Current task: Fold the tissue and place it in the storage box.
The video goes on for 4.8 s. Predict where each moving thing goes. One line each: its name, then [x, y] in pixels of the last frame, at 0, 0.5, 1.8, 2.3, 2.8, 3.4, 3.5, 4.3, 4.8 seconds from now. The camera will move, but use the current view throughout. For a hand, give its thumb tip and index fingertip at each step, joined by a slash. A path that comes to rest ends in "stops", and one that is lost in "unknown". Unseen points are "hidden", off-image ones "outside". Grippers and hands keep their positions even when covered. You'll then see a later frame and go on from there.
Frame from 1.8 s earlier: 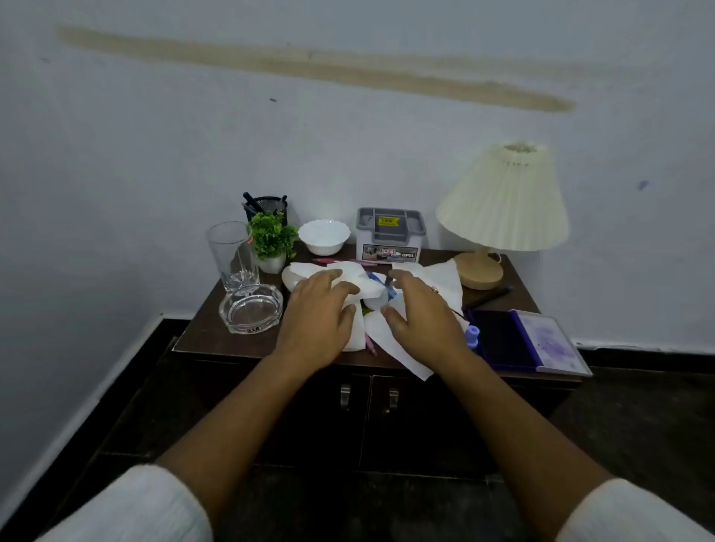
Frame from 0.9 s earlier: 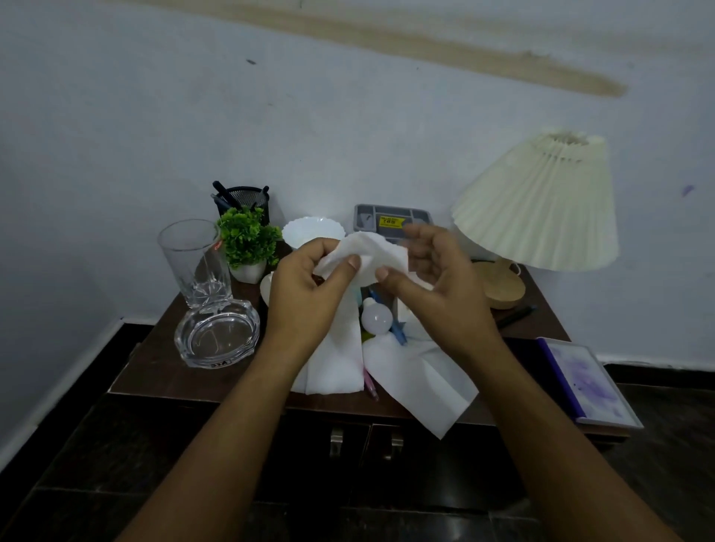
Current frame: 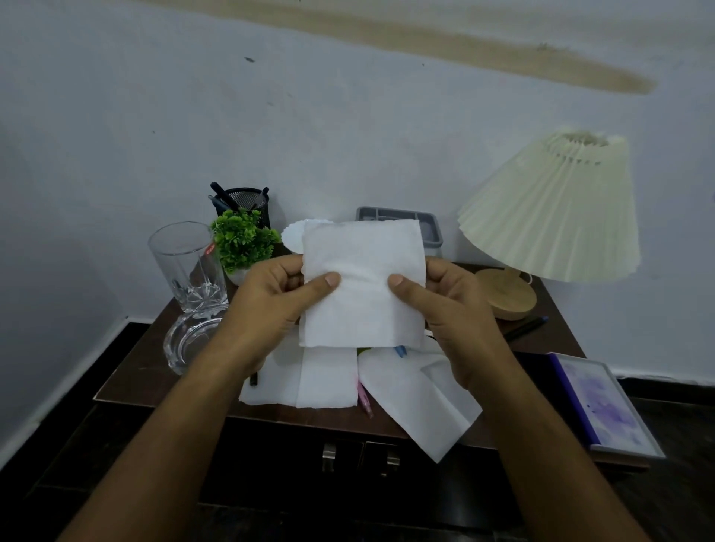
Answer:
white paper tissue: [363, 285] [364, 282] [362, 321] [365, 317] [374, 306] [374, 304] [375, 299] [352, 310] [351, 328]
left hand: [334, 277]/[341, 265] [317, 267]/[328, 254] [350, 300]/[355, 277] [340, 287]/[347, 270] [342, 290]/[346, 266] [341, 279]/[346, 266] [332, 262]/[350, 269] [346, 282]/[348, 266] [352, 290]/[355, 283]
right hand: [397, 276]/[393, 260] [415, 273]/[409, 260] [381, 303]/[375, 305] [385, 288]/[374, 313] [402, 275]/[384, 278] [383, 279]/[387, 291] [389, 274]/[393, 288] [371, 295]/[367, 302] [360, 311]/[357, 314]

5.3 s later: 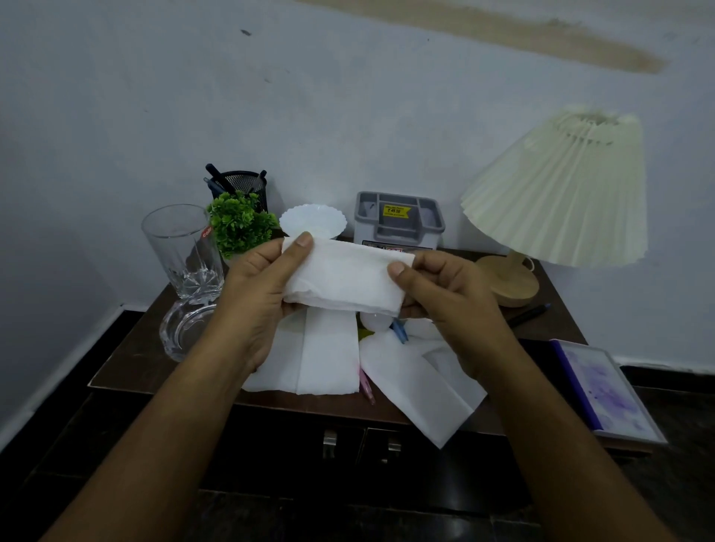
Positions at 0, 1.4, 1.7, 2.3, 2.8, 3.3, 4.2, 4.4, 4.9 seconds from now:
white paper tissue: [345, 276] [370, 272] [370, 269] [372, 290] [379, 263] [379, 256] [417, 152] [417, 151] [411, 156]
left hand: [311, 240]/[324, 241] [328, 272]/[343, 247] [329, 276]/[335, 235] [365, 288]/[375, 250] [347, 266]/[341, 228] [349, 279]/[362, 253] [374, 187]/[391, 163] [376, 190]/[393, 165] [374, 193]/[390, 171]
right hand: [395, 270]/[384, 269] [416, 272]/[405, 260] [418, 270]/[411, 245] [407, 262]/[402, 226] [389, 270]/[407, 259] [396, 285]/[382, 271] [413, 213]/[410, 169] stops

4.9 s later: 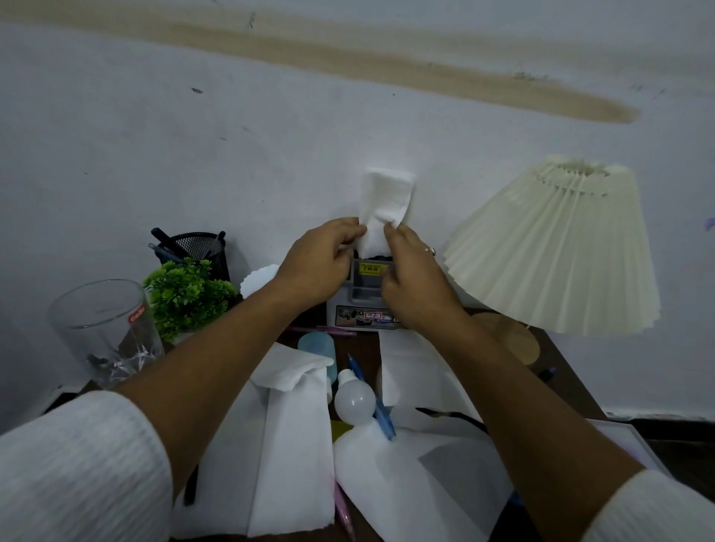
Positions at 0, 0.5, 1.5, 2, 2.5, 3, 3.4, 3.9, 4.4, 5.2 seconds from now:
white paper tissue: [383, 211] [378, 216] [379, 231] [378, 236] [362, 253] stops
white paper tissue: [289, 368] [289, 368] [289, 368] [289, 368] [289, 368] [289, 368] [289, 368] [285, 341] [302, 314] [335, 332]
gray plastic storage box: [368, 288] [368, 288] [368, 288] [368, 288] [370, 291] [356, 314] [352, 308] stops
left hand: [345, 251]/[362, 227] [345, 258]/[363, 238] [354, 257]/[365, 250] [360, 258]/[366, 251] [323, 272]/[332, 261] [299, 291]/[314, 275] [219, 341]/[241, 317] [226, 347]/[237, 307] [281, 336]/[284, 310] [309, 359]/[318, 303]
right hand: [390, 271]/[383, 225] [393, 270]/[383, 250] [392, 271]/[383, 253] [391, 276]/[384, 259] [401, 301]/[398, 283] [391, 324]/[387, 293] [290, 410]/[298, 355] [311, 335]/[307, 321] [312, 329]/[322, 294] [353, 349]/[344, 303]

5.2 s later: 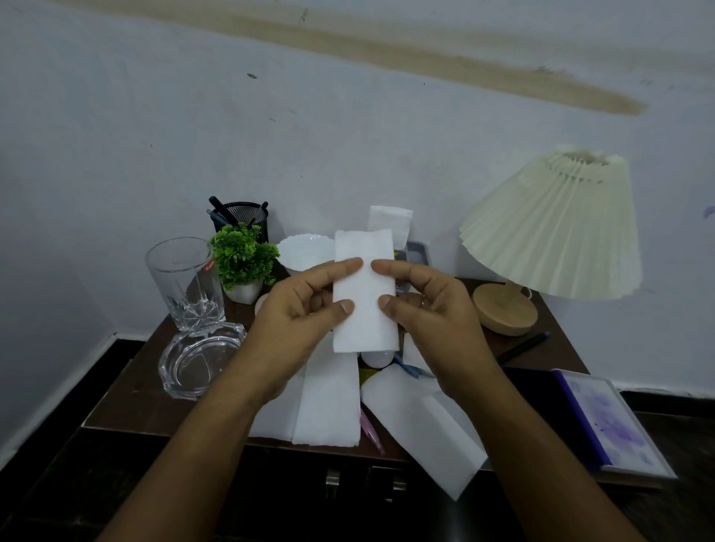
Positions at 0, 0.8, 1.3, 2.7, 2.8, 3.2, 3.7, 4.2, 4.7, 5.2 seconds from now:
white paper tissue: [364, 291] [358, 323] [356, 323] [356, 298] [352, 295] [344, 287] [358, 288] [395, 211] [379, 225] [352, 234]
left hand: [348, 305]/[357, 263] [354, 299]/[352, 270] [339, 279]/[345, 280] [352, 299]/[351, 273] [347, 300]/[348, 273] [340, 288]/[337, 268] [335, 285]/[348, 264] [312, 243]/[328, 235] [301, 238]/[330, 241] [292, 236]/[326, 237]
right hand: [383, 299]/[378, 263] [371, 298]/[368, 298] [375, 301]/[369, 307] [373, 301]/[381, 292] [380, 303]/[395, 290] [371, 310]/[374, 292] [375, 315]/[366, 306] [381, 247]/[382, 216] [342, 266]/[350, 245] [342, 263]/[347, 246]

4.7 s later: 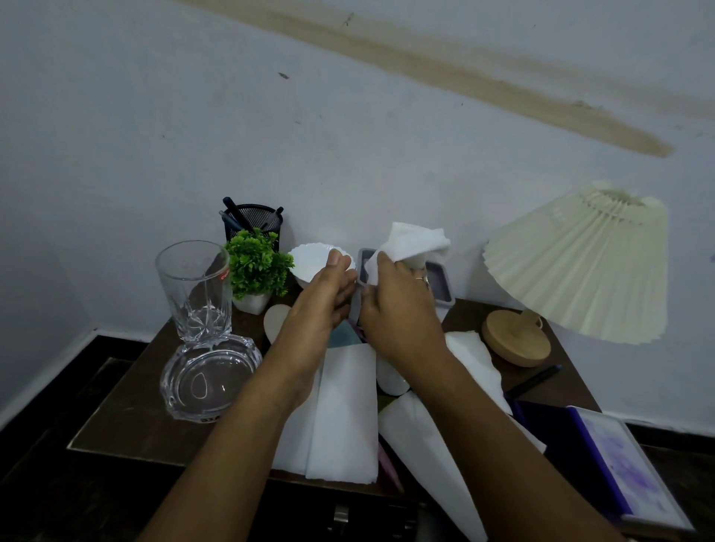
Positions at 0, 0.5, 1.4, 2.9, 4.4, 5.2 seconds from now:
white paper tissue: [404, 246] [377, 253] [369, 242] stops
white paper tissue: [476, 363] [476, 363] [464, 387] [475, 351] [441, 388] [403, 360]
left hand: [337, 259]/[354, 259] [326, 256]/[350, 254] [372, 272]/[398, 288] [401, 319]/[400, 287] [408, 337]/[414, 334] [364, 296]/[372, 305]
right hand: [364, 285]/[372, 263] [365, 283]/[369, 264] [463, 350]/[458, 335] [466, 322]/[471, 306] [430, 348]/[427, 353] [437, 360]/[431, 357]

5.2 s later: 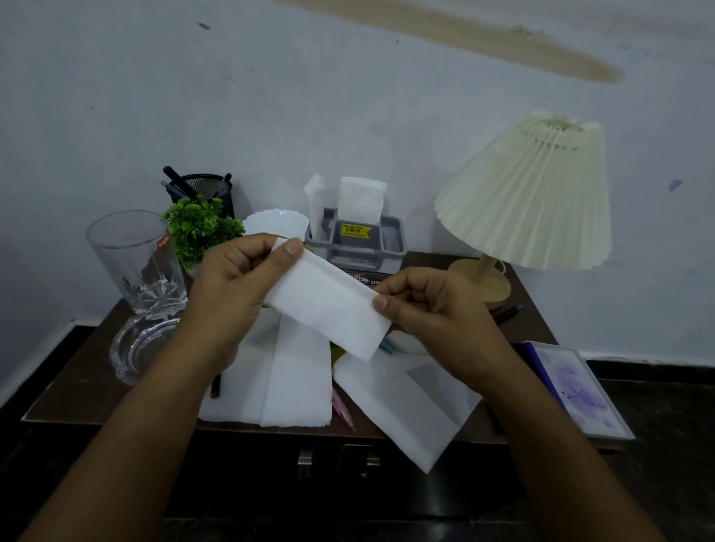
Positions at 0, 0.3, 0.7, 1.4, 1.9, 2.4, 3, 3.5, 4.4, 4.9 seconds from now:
white paper tissue: [328, 300] [348, 315] [378, 282] [360, 281] [431, 204] [412, 202] [390, 217] stops
white paper tissue: [275, 373] [275, 373] [275, 373] [275, 373] [275, 373] [275, 373] [275, 373] [275, 373] [270, 365] [299, 308]
left hand: [294, 244]/[307, 255] [327, 256]/[347, 264] [359, 287]/[354, 254] [330, 294]/[354, 255] [318, 251]/[327, 218] [308, 237]/[322, 219] [307, 238]/[325, 219] [299, 231]/[319, 217] [244, 213]/[282, 230] [290, 266]/[300, 244]
right hand: [380, 303]/[374, 302] [355, 316]/[358, 293] [379, 281]/[403, 271] [378, 304]/[360, 289] [404, 251]/[417, 209] [388, 244]/[400, 213] [375, 256]/[386, 233] [381, 264]/[394, 238] [298, 346]/[322, 334] [337, 303]/[340, 297]

